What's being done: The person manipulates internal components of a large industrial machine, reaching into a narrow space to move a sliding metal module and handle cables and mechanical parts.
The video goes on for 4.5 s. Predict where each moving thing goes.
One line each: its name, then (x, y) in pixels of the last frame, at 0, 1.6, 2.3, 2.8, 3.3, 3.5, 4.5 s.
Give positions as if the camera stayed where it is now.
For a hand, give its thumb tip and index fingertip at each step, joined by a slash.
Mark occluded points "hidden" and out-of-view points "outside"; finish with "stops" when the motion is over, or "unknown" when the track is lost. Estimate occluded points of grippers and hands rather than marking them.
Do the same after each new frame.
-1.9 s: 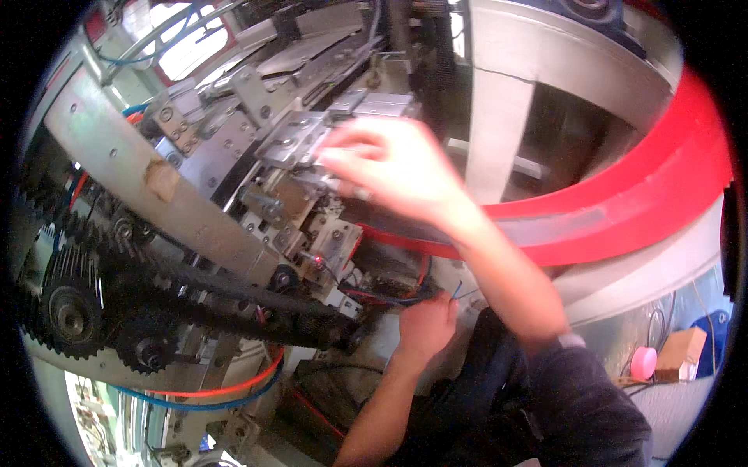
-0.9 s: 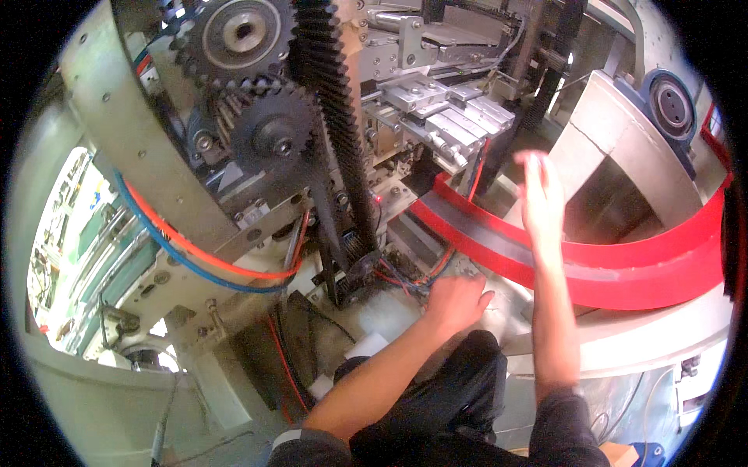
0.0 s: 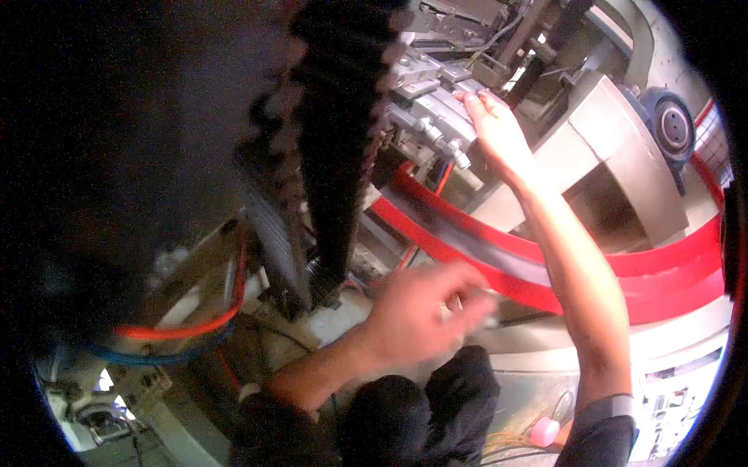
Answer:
small blue hex key: (464, 92) (475, 65) (493, 63) hidden hidden hidden hidden
left hand: (481, 303)/(477, 288) (440, 161)/(398, 115) (451, 163)/(403, 113) (450, 162)/(411, 115) (445, 159)/(409, 114) (440, 159)/(400, 114) (436, 161)/(390, 124)
right hand: (465, 90)/(452, 94) (473, 62)/(447, 63) (505, 57)/(499, 76) (494, 48)/(490, 54) (487, 52)/(482, 54) (478, 46)/(476, 50) (482, 56)/(482, 55)

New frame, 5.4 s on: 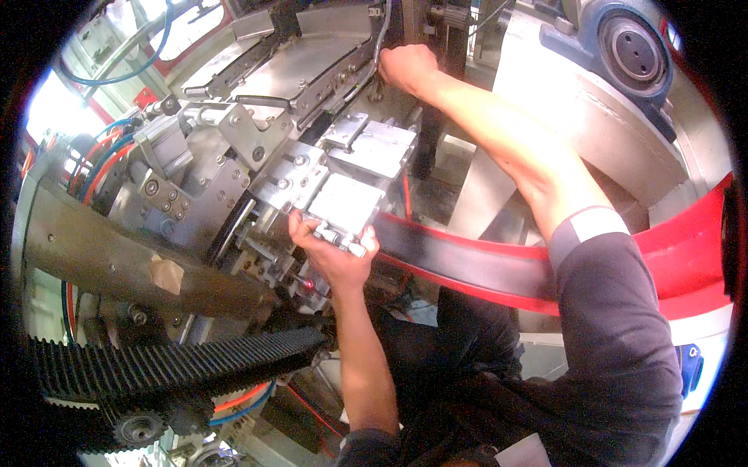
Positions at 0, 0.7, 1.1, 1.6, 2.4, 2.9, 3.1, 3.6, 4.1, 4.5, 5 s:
right hand: (393, 67)/(397, 66) (381, 66)/(390, 53) (388, 53)/(395, 41) (391, 69)/(396, 66) (383, 52)/(405, 50) (379, 6)/(383, 22) (382, 5)/(389, 17) (374, 20)/(381, 22) (384, 55)/(391, 57) stops

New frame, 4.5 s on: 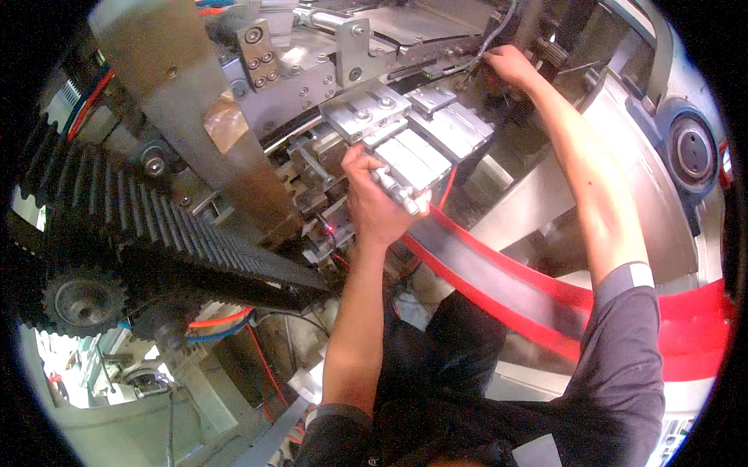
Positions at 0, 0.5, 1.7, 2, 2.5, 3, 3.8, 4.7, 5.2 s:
right hand: (481, 53)/(485, 63) (482, 56)/(486, 60) (466, 52)/(480, 67) (489, 62)/(488, 55) (474, 60)/(480, 55) (484, 69)/(485, 70) (477, 64)/(478, 57) stops

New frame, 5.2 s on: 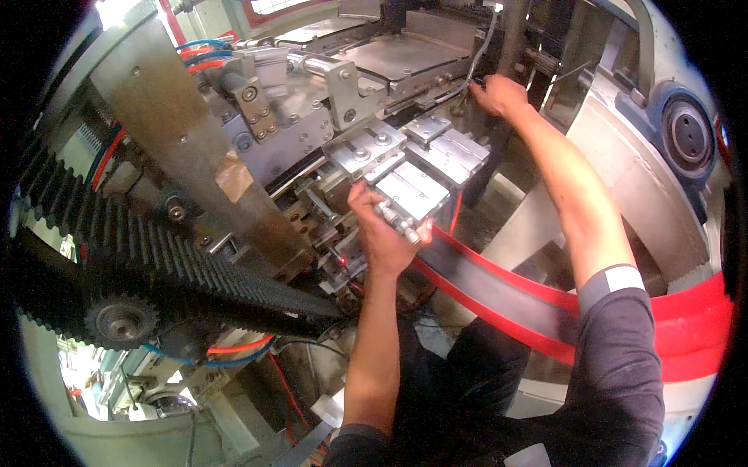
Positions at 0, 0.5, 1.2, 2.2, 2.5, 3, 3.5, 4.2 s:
left hand: (425, 220)/(378, 196) (419, 220)/(375, 195) (406, 219)/(371, 195) (426, 220)/(375, 196) (425, 220)/(375, 196) (424, 220)/(372, 192) (418, 221)/(368, 199) (371, 204)/(334, 187)
right hand: (471, 87)/(487, 88) (475, 92)/(481, 91) (472, 93)/(481, 94) (479, 91)/(487, 92) (477, 91)/(487, 93) (476, 92)/(488, 91) (473, 93)/(482, 91) (445, 105)/(447, 100)

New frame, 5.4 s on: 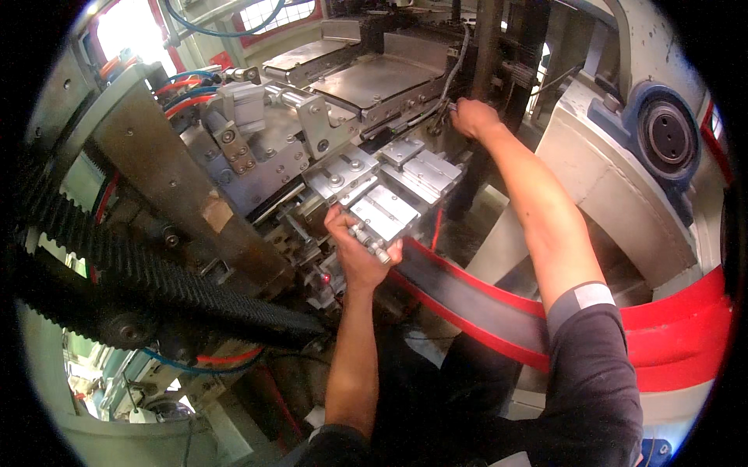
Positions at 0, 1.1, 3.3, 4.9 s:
left hand: (399, 236)/(352, 218) (399, 236)/(350, 216) (408, 216)/(358, 188) (420, 200)/(374, 174)

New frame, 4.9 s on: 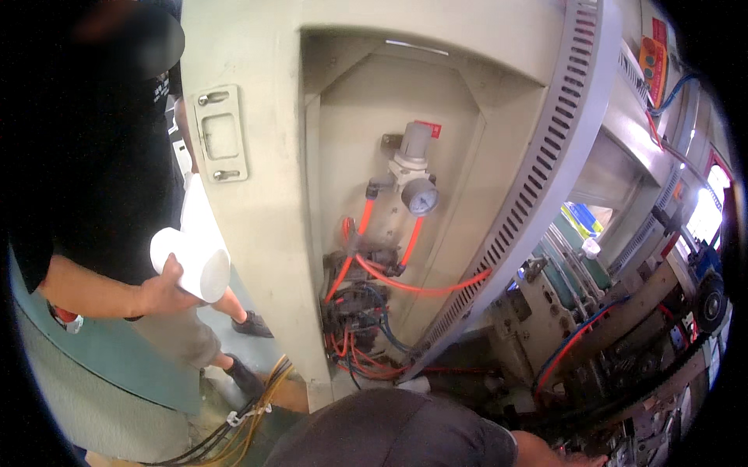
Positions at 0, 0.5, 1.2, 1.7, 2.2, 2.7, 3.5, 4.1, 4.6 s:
left hand: outside/(599, 460) outside/(592, 459) outside/(593, 455) outside/(592, 452) outside/(602, 446) outside/(605, 447) (522, 440)/(543, 419) (319, 278)/(323, 264) (296, 278)/(297, 276)

